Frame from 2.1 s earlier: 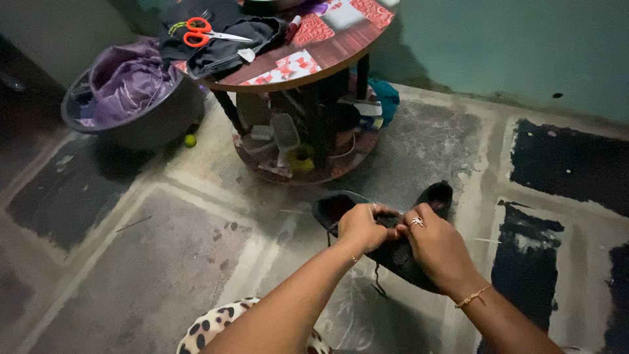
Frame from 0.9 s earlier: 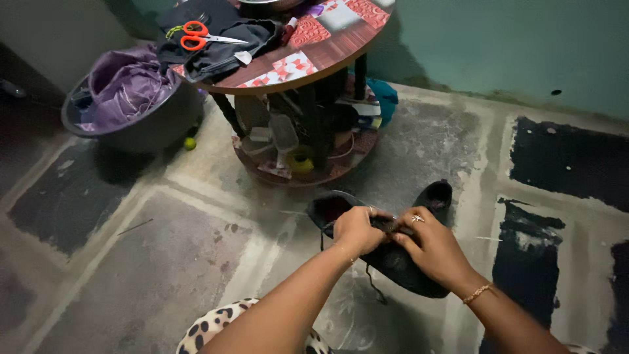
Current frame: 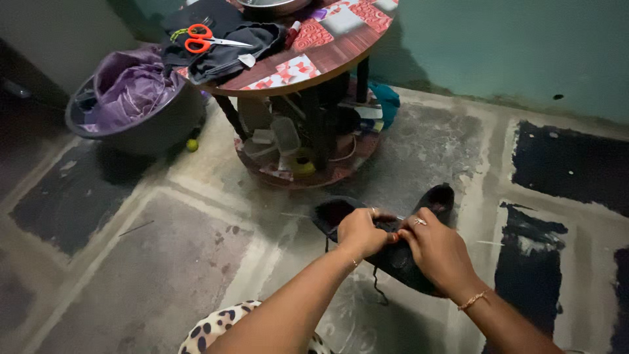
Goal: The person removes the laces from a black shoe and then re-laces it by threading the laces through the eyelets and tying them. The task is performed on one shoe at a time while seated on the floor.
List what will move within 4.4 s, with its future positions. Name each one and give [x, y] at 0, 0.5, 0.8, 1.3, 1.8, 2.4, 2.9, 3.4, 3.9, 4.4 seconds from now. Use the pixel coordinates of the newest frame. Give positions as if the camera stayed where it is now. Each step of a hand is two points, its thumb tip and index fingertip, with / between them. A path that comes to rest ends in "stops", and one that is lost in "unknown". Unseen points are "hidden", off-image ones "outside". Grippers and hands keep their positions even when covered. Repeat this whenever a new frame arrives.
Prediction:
black shoelace: [398, 231] [410, 229] [399, 231] [401, 231] [408, 227] [393, 230] [404, 227] [411, 227] [397, 232] [437, 210]
left hand: [398, 240]/[391, 217] [394, 237]/[390, 215] [392, 237]/[389, 218] [396, 240]/[391, 218] [390, 236]/[385, 216] [389, 234]/[386, 216] [391, 235]/[388, 213] [387, 233]/[383, 212] [390, 235]/[388, 216] [393, 230]/[387, 210]
right hand: [403, 233]/[407, 229] [420, 218]/[415, 222] [401, 240]/[401, 222] [407, 229]/[409, 225] [423, 221]/[425, 216] [398, 239]/[399, 227] [411, 224]/[412, 219] [423, 217]/[426, 206] [403, 234]/[400, 225] [476, 193]/[470, 194]

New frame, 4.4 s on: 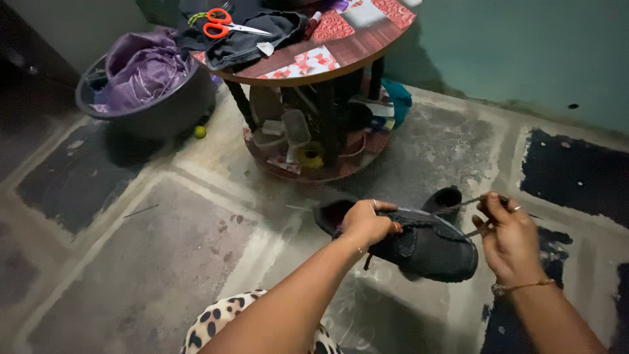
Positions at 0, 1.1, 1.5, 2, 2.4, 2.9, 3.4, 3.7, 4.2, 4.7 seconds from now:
black sneaker with grey sole: [398, 241] [389, 247] [395, 243] [390, 241] [381, 241] [382, 243] [385, 245] stops
black shoelace: [447, 213] [408, 231] [424, 228] [463, 213] [417, 242] [402, 233] [408, 236] [408, 235] [417, 243] [432, 246]
left hand: [402, 231]/[395, 210] [401, 239]/[396, 218] [401, 236]/[394, 215] [393, 233]/[387, 212] [385, 234]/[380, 213] [393, 236]/[389, 215] [396, 238]/[391, 215] [396, 239]/[393, 216] [393, 240]/[391, 218] [391, 236]/[387, 221]
right hand: [488, 198]/[482, 199] [413, 242]/[405, 227] [439, 225]/[434, 213] [518, 194]/[518, 194] [529, 208]/[532, 207] [408, 239]/[410, 228] [419, 230]/[420, 229] [421, 228]/[420, 230] [439, 218]/[430, 221] [452, 208]/[456, 212]

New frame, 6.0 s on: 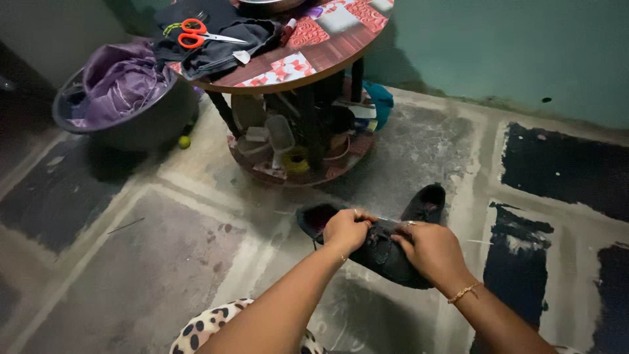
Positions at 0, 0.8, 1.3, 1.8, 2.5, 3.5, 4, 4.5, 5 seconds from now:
black sneaker with grey sole: [370, 246] [388, 225] [433, 204] [445, 204] [429, 209] [373, 234] [370, 251] [377, 249] [376, 249]
black shoelace: [385, 237] [401, 220] [440, 209] [457, 202] [427, 207] [368, 241] [400, 228] [390, 237] [390, 233]
left hand: [369, 222]/[374, 219] [391, 218]/[402, 203] [430, 282]/[451, 268] [437, 282]/[455, 243] [434, 259]/[421, 183] [378, 209]/[375, 214] [382, 218]/[377, 228] [370, 206]/[362, 234] [373, 208]/[368, 236]
right hand: [394, 238]/[396, 230] [416, 212]/[421, 207] [453, 195]/[455, 192] [471, 190]/[472, 187] [431, 205]/[432, 205] [363, 308]/[370, 304] [429, 238]/[415, 204] [399, 248]/[402, 235] [392, 243]/[392, 223]

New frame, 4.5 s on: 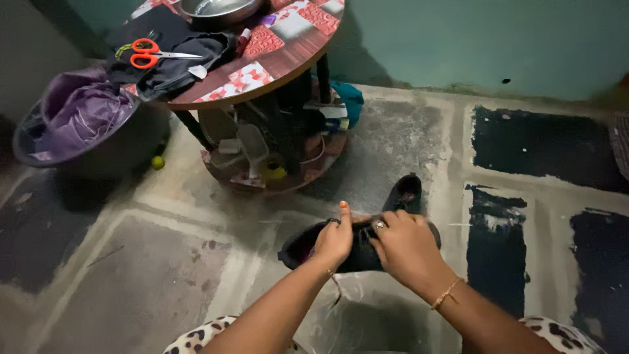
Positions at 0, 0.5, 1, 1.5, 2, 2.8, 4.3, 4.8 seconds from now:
black sneaker with grey sole: [358, 246] [355, 246] [355, 244] [353, 248] [356, 249] [348, 229] [355, 264] [356, 257]
left hand: [345, 204]/[342, 233] [347, 206]/[348, 234] [347, 206]/[353, 229] [351, 209]/[364, 228] [352, 209]/[364, 225] [328, 197]/[340, 218] [370, 248]/[373, 242] [365, 247]/[364, 232]
right hand: [373, 242]/[375, 230] [366, 238]/[365, 219] [374, 231]/[378, 223] [380, 232]/[383, 231] [384, 231]/[383, 234] [379, 223]/[382, 220] [375, 249]/[385, 250] [366, 253]/[370, 251]

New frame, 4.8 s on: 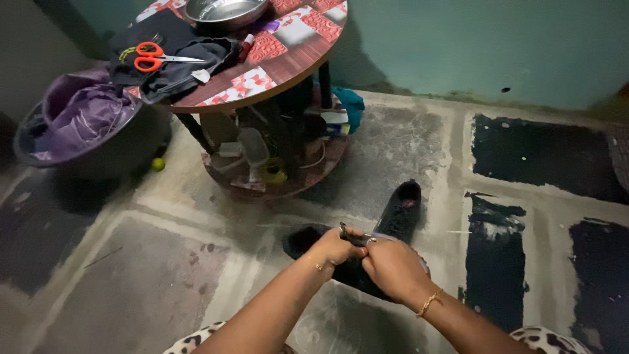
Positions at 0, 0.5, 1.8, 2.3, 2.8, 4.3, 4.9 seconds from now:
black sneaker with grey sole: [356, 263] [357, 246] [348, 236] [348, 235] [346, 239] [338, 232] [333, 232]
black shoelace: [357, 241] [346, 233] [342, 226] [345, 226] [347, 231] [348, 237] [343, 241]
left hand: [365, 252]/[365, 238] [364, 235]/[353, 233] [352, 231]/[340, 219] [358, 232]/[347, 222] [354, 235]/[342, 221] [351, 231]/[338, 213] [340, 230]/[328, 207]
right hand: [366, 258]/[371, 257] [366, 247]/[373, 245] [356, 246]/[356, 237] [356, 247]/[370, 239] [357, 249]/[355, 241] [354, 245]/[365, 235] [347, 257]/[348, 254]

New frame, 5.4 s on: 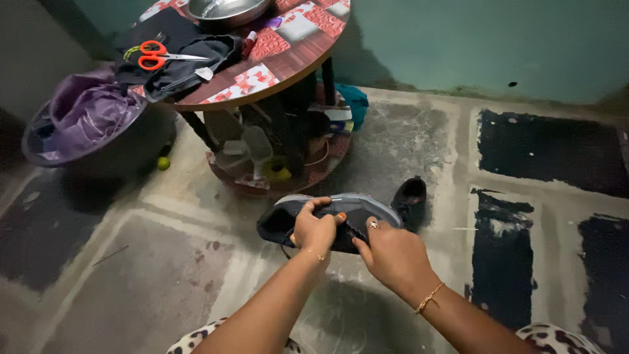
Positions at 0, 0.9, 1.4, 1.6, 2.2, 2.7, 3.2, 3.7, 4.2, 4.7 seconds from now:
black sneaker with grey sole: [332, 224] [337, 233] [321, 223] [333, 231] [338, 229] [334, 229] [337, 227] [336, 228] [318, 223] [324, 225]
black shoelace: [350, 231] [350, 234] [340, 237] [347, 239] [356, 237] [352, 236] [352, 236] [350, 236] [332, 240] [345, 233]
left hand: [342, 218]/[330, 204] [349, 229]/[339, 211] [330, 217]/[315, 204] [346, 224]/[333, 209] [359, 236]/[349, 217] [351, 227]/[339, 212] [355, 230]/[344, 214] [346, 228]/[343, 211] [331, 218]/[318, 201] [344, 219]/[328, 205]
right hand: [356, 243]/[371, 230] [354, 242]/[355, 239] [342, 260]/[354, 259] [350, 248]/[362, 233] [360, 242]/[369, 243] [355, 242]/[368, 239] [361, 239]/[367, 235] [363, 245]/[360, 233] [346, 268]/[343, 259] [361, 241]/[367, 227]

